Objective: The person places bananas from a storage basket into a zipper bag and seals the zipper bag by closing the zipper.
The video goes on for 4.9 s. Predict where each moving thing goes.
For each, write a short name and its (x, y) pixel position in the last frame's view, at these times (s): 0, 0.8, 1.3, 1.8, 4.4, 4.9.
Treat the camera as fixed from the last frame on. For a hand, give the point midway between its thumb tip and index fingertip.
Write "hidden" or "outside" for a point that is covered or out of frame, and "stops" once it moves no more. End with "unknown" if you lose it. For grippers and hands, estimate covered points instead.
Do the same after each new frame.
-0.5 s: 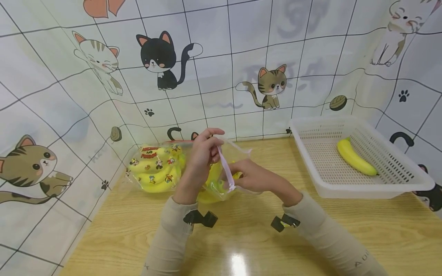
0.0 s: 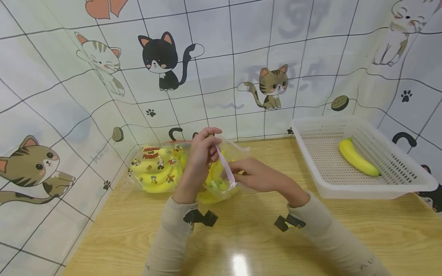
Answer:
clear zipper bag with pink lettering: (222, 175) (224, 174) (221, 174) (222, 174) (215, 181) (216, 181)
yellow banana: (356, 159) (356, 159) (356, 159) (356, 159) (342, 164) (345, 148)
left hand: (223, 135) (222, 134) (218, 133) (219, 134) (214, 140) (215, 140)
right hand: (228, 178) (240, 167) (247, 160) (284, 124) (353, 165) (354, 149)

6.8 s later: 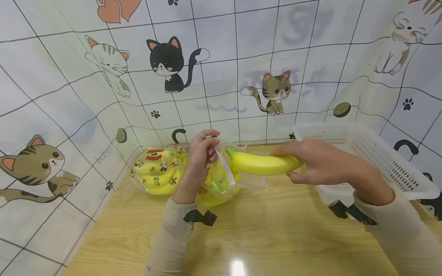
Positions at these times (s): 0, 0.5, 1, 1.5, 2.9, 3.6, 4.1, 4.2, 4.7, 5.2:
yellow banana: (264, 164) (261, 165) (257, 165) (257, 165) (231, 173) (228, 173) (225, 175) stops
left hand: (222, 137) (222, 139) (218, 142) (222, 146) (228, 148) (230, 149) stops
right hand: (282, 166) (278, 167) (274, 167) (274, 167) (241, 169) (238, 168) (237, 177) stops

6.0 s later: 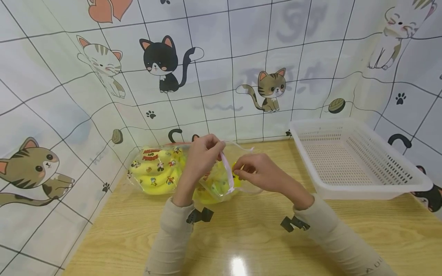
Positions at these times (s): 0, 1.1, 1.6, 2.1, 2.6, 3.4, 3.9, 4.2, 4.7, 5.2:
clear zipper bag with pink lettering: (220, 176) (218, 176) (218, 177) (231, 172) (245, 176) (252, 176) (253, 176) (247, 177) stops
left hand: (226, 147) (225, 147) (219, 140) (225, 134) (242, 139) (256, 150) (250, 137) (257, 123) (270, 133) (273, 135)
right hand: (237, 174) (239, 174) (244, 163) (265, 144) (268, 142) (272, 135) stops

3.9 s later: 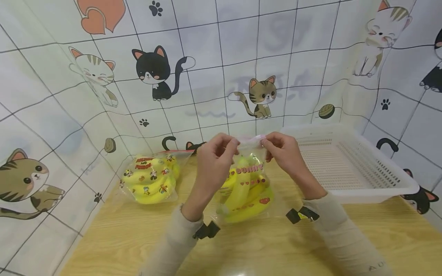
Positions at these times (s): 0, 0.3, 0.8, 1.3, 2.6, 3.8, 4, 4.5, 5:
clear zipper bag with pink lettering: (244, 182) (239, 183) (241, 183) (242, 184) (248, 175) (244, 174) (242, 173) (238, 169) (239, 165)
left hand: (240, 143) (247, 129) (261, 139) (264, 141) (222, 150) (202, 150) (203, 148) (211, 156) (224, 162)
right hand: (263, 142) (262, 142) (263, 143) (264, 144) (280, 135) (267, 161) (261, 173) (256, 170) (255, 164)

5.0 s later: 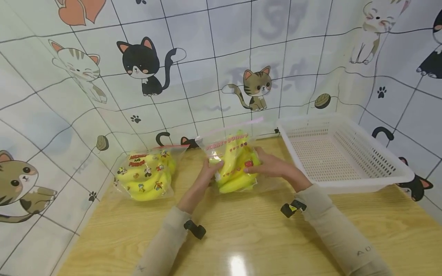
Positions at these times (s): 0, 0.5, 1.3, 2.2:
left hand: (219, 158) (210, 162) (209, 161) (209, 157)

